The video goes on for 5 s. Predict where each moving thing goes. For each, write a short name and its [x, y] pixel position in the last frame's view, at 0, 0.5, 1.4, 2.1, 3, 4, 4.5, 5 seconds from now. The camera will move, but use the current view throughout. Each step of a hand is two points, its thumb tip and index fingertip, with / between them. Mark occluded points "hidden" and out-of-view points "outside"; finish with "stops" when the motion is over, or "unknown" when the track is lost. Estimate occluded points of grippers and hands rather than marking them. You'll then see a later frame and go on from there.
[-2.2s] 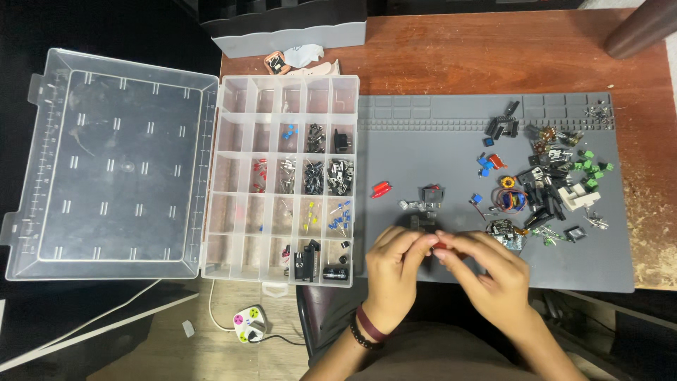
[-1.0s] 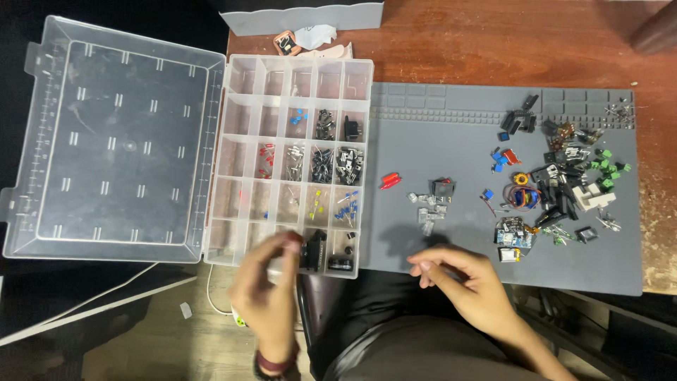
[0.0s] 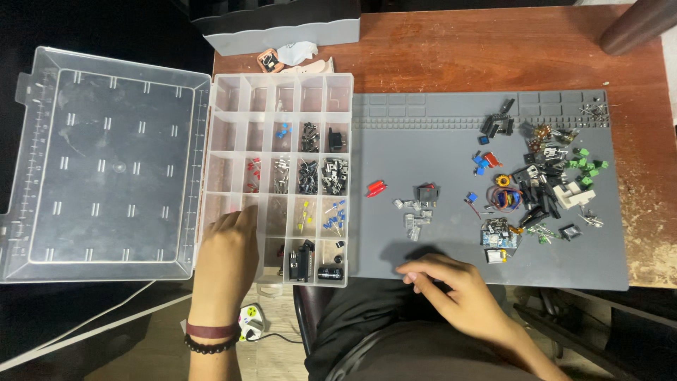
dark red film capacitor: [491, 160] [491, 160] hidden [433, 231] [444, 239] [445, 236] [449, 244] [438, 234]
left hand: [238, 229]/[256, 220] [261, 222]/[255, 206] [355, 224]/[349, 210] [425, 232]/[430, 228] [438, 240]/[451, 229] [443, 241]/[437, 225] [445, 252]/[456, 230] [437, 238]/[441, 229]
right hand: [415, 277]/[401, 274] [456, 226]/[455, 215] [507, 160]/[496, 149] [443, 238]/[443, 233] [455, 238]/[446, 246] [453, 243]/[446, 229] [455, 238]/[443, 264] [444, 247]/[438, 226]

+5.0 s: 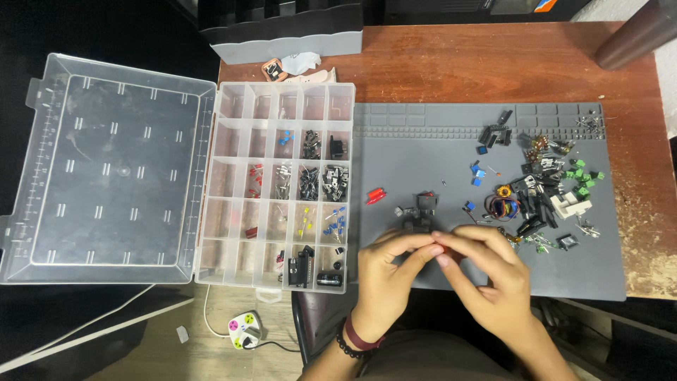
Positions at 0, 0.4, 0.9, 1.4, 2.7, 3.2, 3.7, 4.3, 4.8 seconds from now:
dark red film capacitor: [438, 242] [447, 248] [453, 253] [437, 233] [459, 223] [446, 225] [452, 223] [450, 227] [456, 230]
left hand: [437, 247]/[440, 238] [441, 247]/[446, 243] [448, 257]/[447, 250] [433, 237]/[427, 229] [450, 235]/[457, 215] [439, 224]/[442, 223] [443, 227]/[444, 219] [442, 228]/[443, 225] [446, 240]/[451, 215]
right hand: [444, 255]/[438, 235] [446, 257]/[454, 249] [456, 256]/[466, 255] [442, 249]/[444, 228] [459, 233]/[464, 217] [450, 238]/[455, 220] [458, 230]/[455, 220] [451, 234]/[454, 219] [447, 242]/[456, 222]

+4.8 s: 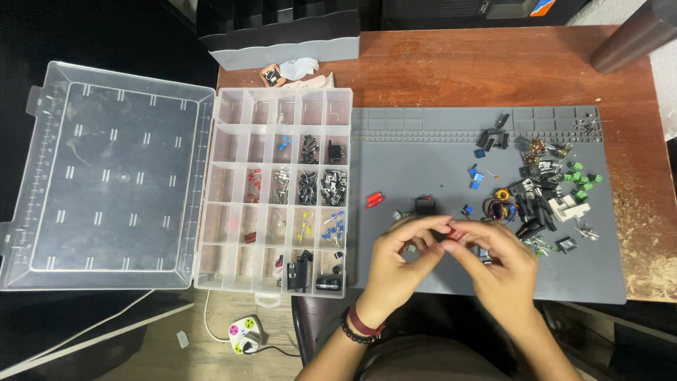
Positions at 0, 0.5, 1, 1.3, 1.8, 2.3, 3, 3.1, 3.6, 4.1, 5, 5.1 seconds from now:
dark red film capacitor: [454, 234] [453, 235] [450, 242] [441, 238] [430, 236] [370, 227] [302, 220] [293, 219] [250, 215] stops
left hand: [444, 244]/[449, 219] [452, 244]/[457, 221] [454, 254]/[452, 227] [439, 239]/[442, 244] [433, 240]/[433, 236] [369, 236]/[373, 223] [250, 235]/[250, 228] [246, 237]/[240, 219] [336, 222]/[344, 207] [422, 244]/[431, 230] stops
right hand: [446, 246]/[455, 226] [462, 237]/[448, 228] [456, 238]/[454, 256] [453, 241]/[458, 243] [444, 245]/[435, 234] [446, 238]/[441, 238] [451, 239]/[447, 239] [455, 235]/[450, 233] [502, 192]/[505, 185] [498, 182]/[501, 175] [506, 180]/[504, 178] [497, 187]/[494, 184]

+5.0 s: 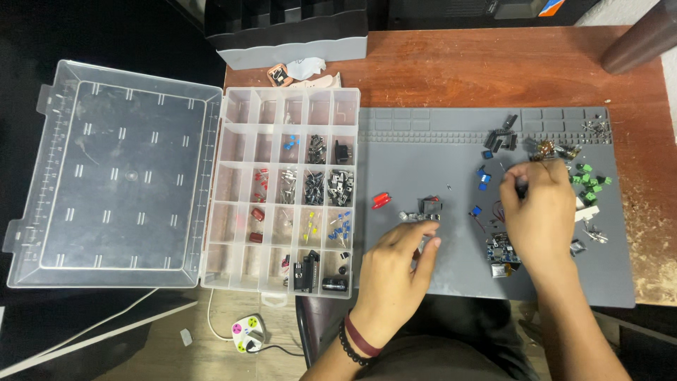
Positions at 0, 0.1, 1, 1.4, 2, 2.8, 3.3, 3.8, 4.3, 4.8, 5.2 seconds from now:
tiny diode with wire leads: [504, 168] [501, 172] [453, 241] [455, 245] [453, 250] [466, 254] [461, 247] [461, 249] [435, 243] hidden hidden
left hand: [434, 241]/[435, 230] [433, 239]/[436, 226] [440, 241]/[444, 241] [450, 248]/[451, 243] [445, 251]/[447, 249] [455, 253]/[458, 253] [455, 251]/[455, 252] [454, 251]/[457, 246] [426, 241]/[437, 241] [265, 231]/[268, 225] [241, 225]/[239, 220]
right hand: [514, 181]/[512, 178] [505, 187]/[502, 185] [454, 253]/[457, 239] [460, 247]/[459, 243] [455, 256]/[456, 249] [468, 257]/[471, 254] [463, 252]/[468, 248] [459, 254]/[461, 251] [442, 243]/[444, 249] [459, 233]/[456, 226] [469, 234]/[467, 230]

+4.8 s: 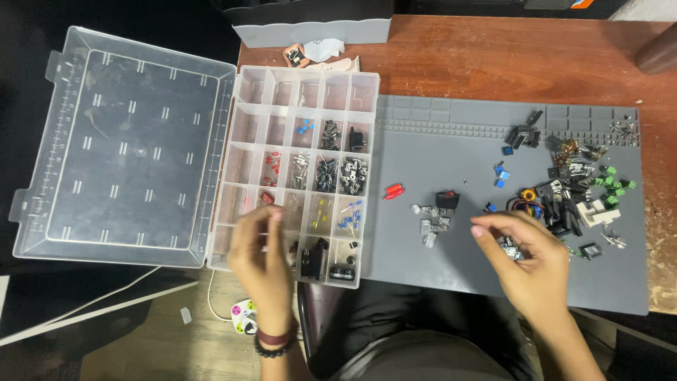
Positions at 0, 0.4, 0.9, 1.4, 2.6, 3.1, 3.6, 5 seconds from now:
black and red rocker switch: [446, 199] [446, 199] [446, 199] [446, 199] [469, 218] [460, 229] [462, 234] [480, 224]
left hand: [277, 216]/[280, 210] [250, 208]/[249, 203] [259, 204]/[258, 203] [446, 219]/[437, 192] [472, 227]/[462, 206] [463, 236]/[461, 220] [463, 241]/[461, 214] [482, 246]/[475, 209]
right hand: [477, 230]/[474, 222] [487, 231]/[484, 227] [560, 192]/[565, 188] [538, 219]/[542, 213] [482, 237]/[482, 214] [458, 241]/[463, 220] [457, 240]/[464, 221] [474, 232]/[476, 228]

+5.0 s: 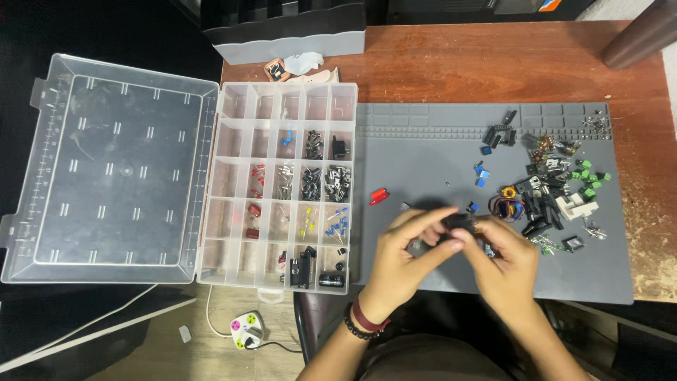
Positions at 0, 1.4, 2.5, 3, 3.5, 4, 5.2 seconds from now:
black and red rocker switch: [458, 223] [436, 234] [346, 142] stops
red alligator clip: [379, 193] [379, 193] [379, 193] [387, 192] [395, 191] [423, 210] [449, 224]
left hand: [461, 245]/[452, 209] [431, 238]/[431, 216] [345, 152]/[347, 135] [393, 200]/[392, 186] [383, 209]/[379, 184] [419, 215]/[425, 204] [441, 227]/[446, 221]
right hand: [456, 231]/[457, 228] [428, 252]/[437, 223] [453, 236]/[447, 231] [394, 207]/[391, 202] [398, 191]/[393, 187] [428, 209]/[428, 202] [437, 223]/[442, 222]

